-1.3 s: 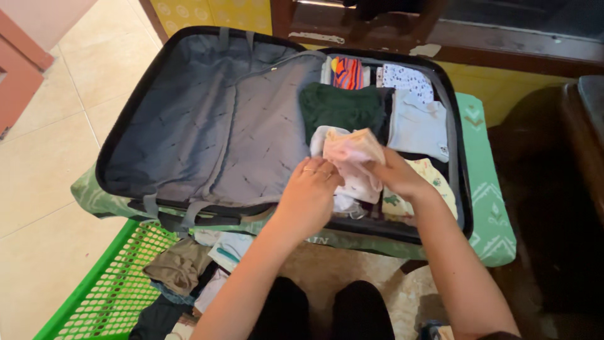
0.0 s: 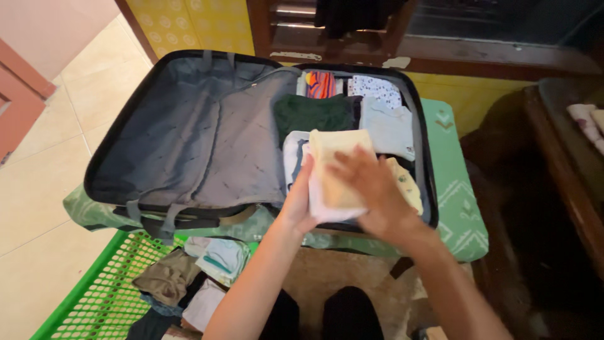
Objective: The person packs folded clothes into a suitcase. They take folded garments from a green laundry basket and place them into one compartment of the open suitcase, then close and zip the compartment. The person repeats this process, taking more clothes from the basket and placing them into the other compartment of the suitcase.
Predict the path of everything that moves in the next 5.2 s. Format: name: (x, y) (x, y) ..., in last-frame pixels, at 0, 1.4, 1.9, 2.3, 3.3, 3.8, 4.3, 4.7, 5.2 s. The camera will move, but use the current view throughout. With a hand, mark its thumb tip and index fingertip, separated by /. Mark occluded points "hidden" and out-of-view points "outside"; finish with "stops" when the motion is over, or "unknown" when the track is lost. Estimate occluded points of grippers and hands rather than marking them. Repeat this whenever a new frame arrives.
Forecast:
cream and pink folded cloth stack: (340, 175) (327, 91) (325, 91) (325, 92) (320, 93) (320, 98) stops
left hand: (311, 160)/(338, 154) (321, 93)/(323, 74) (323, 100)/(320, 84) (325, 98)/(321, 79) (334, 100)/(329, 80) (355, 124)/(353, 98) (314, 203)/(309, 170) (211, 286)/(191, 257) (166, 331)/(152, 313)
right hand: (349, 207)/(348, 157) (327, 98)/(337, 85) (325, 101)/(326, 83) (333, 102)/(327, 83) (366, 98)/(368, 85) (373, 129)/(375, 102) (320, 205)/(317, 171) (210, 292)/(193, 259) (175, 322)/(151, 306)

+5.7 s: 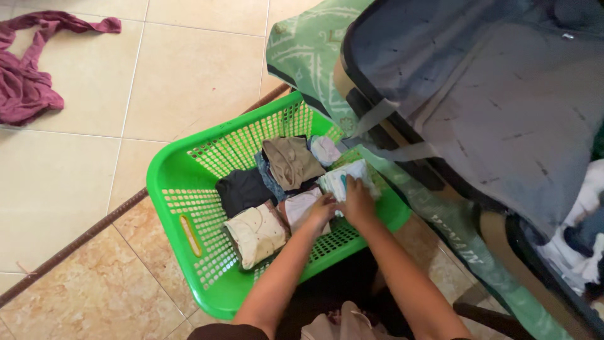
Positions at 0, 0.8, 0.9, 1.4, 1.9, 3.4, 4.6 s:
white folded cloth stack with teal trim: (347, 183) (344, 182) (346, 183) (368, 200) outside outside outside
gray zippered suitcase divider flap: (514, 118) (514, 118) (514, 118) (514, 118) (514, 118) (514, 118) (487, 122)
left hand: (337, 203)/(335, 190) (340, 192)/(346, 188) (341, 190)/(346, 187) (351, 198)/(354, 188) outside/(600, 223) outside (443, 142)/(426, 122)
right hand: (340, 206)/(349, 177) (352, 195)/(351, 178) (345, 203)/(346, 183) (398, 207)/(408, 174) outside outside (572, 130)/(572, 91)

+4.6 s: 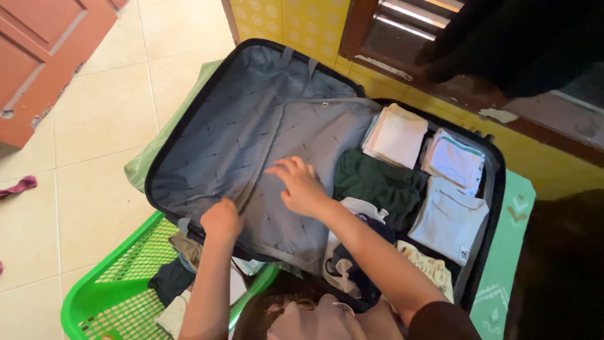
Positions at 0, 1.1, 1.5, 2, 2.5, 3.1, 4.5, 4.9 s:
gray zippered suitcase divider flap: (300, 170) (304, 173) (313, 175) (334, 167) (404, 204) (401, 198) (397, 199) (395, 201)
left hand: (244, 216)/(226, 206) (237, 211)/(230, 200) (243, 222)/(238, 211) (355, 244)/(353, 217) (441, 271)/(445, 237) (397, 213)/(396, 170) (401, 141)/(388, 102) (400, 139)/(391, 103)
right hand: (288, 192)/(267, 171) (263, 212)/(250, 194) (263, 212)/(244, 196) (349, 167)/(347, 157) (475, 234)/(473, 216) (441, 205)/(454, 180) (390, 112)/(386, 102) (416, 131)/(418, 113)

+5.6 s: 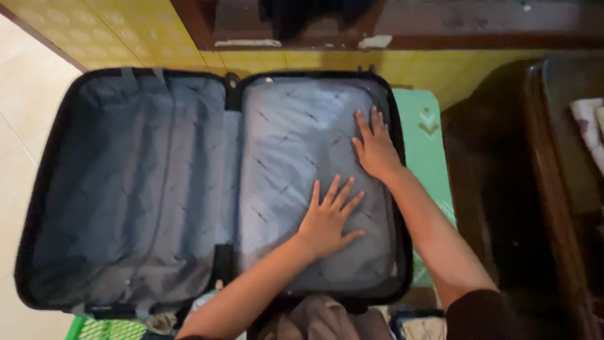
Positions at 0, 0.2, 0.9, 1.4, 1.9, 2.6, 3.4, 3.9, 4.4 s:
gray zippered suitcase divider flap: (316, 184) (311, 187) (319, 202) stops
left hand: (363, 236)/(361, 194) (362, 233)/(360, 195) (257, 252)/(261, 239) (248, 268)/(259, 254) (250, 261)/(260, 245) (260, 271)/(260, 265) (269, 278)/(270, 273) stops
right hand: (353, 142)/(359, 115) (362, 171)/(370, 144) (350, 228)/(350, 216) (271, 284)/(263, 274) (271, 278)/(268, 274) (277, 283)/(273, 279) (324, 278)/(322, 280) (296, 282)/(295, 279) (283, 283)/(282, 280)

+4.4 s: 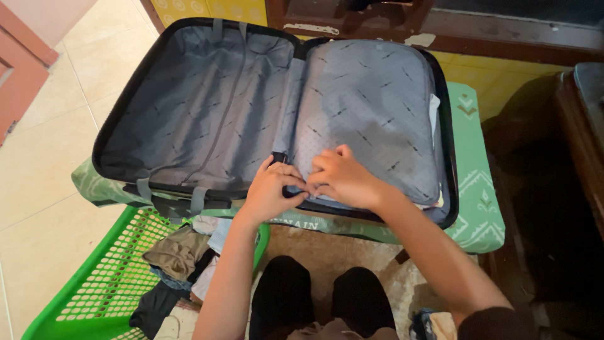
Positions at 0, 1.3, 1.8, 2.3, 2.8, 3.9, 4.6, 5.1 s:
gray zippered suitcase divider flap: (366, 121) (366, 117) (365, 120) (362, 123) (349, 115) (351, 118) (346, 113) (341, 113)
left hand: (304, 198)/(305, 191) (365, 209)/(371, 193) (381, 195)/(385, 161) (396, 221)/(396, 207) (377, 211)/(382, 200) (383, 216)/(379, 209) (424, 151)/(424, 123) (414, 117)/(409, 92)
right hand: (317, 197)/(316, 194) (402, 202)/(395, 198) (433, 214)/(426, 211) (416, 224)/(418, 217) (391, 213)/(394, 204) (433, 196)/(434, 192) (432, 196)/(433, 193) (432, 196)/(429, 190)

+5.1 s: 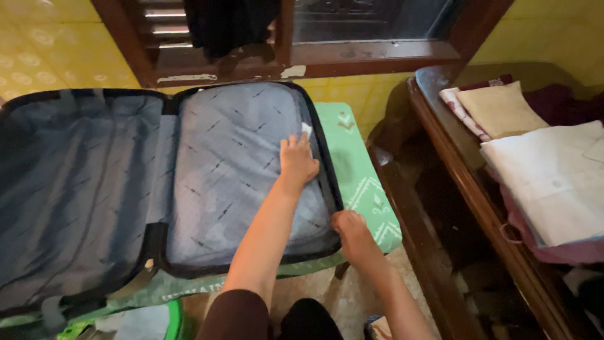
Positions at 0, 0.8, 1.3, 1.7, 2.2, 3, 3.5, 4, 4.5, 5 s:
gray zippered suitcase divider flap: (247, 172) (252, 171) (256, 173) (256, 174) (252, 173) (252, 166) (257, 169) (259, 176) (259, 173) (258, 168)
left hand: (314, 159)/(305, 139) (338, 240)/(328, 231) (338, 232)/(330, 229) (339, 235)/(331, 230) (337, 233)/(329, 230) (335, 242)/(326, 239) (337, 246)/(333, 241) (327, 172)/(331, 168) (318, 180)/(327, 170) (316, 152)/(321, 142)
right hand: (340, 227)/(336, 222) (343, 225)/(343, 223) (346, 223)/(346, 221) (347, 216)/(346, 213) (340, 192)/(339, 190) (327, 154)/(327, 152) (324, 137)/(324, 135) (323, 136)/(324, 134) (322, 130)/(321, 129) (324, 130)/(323, 128)

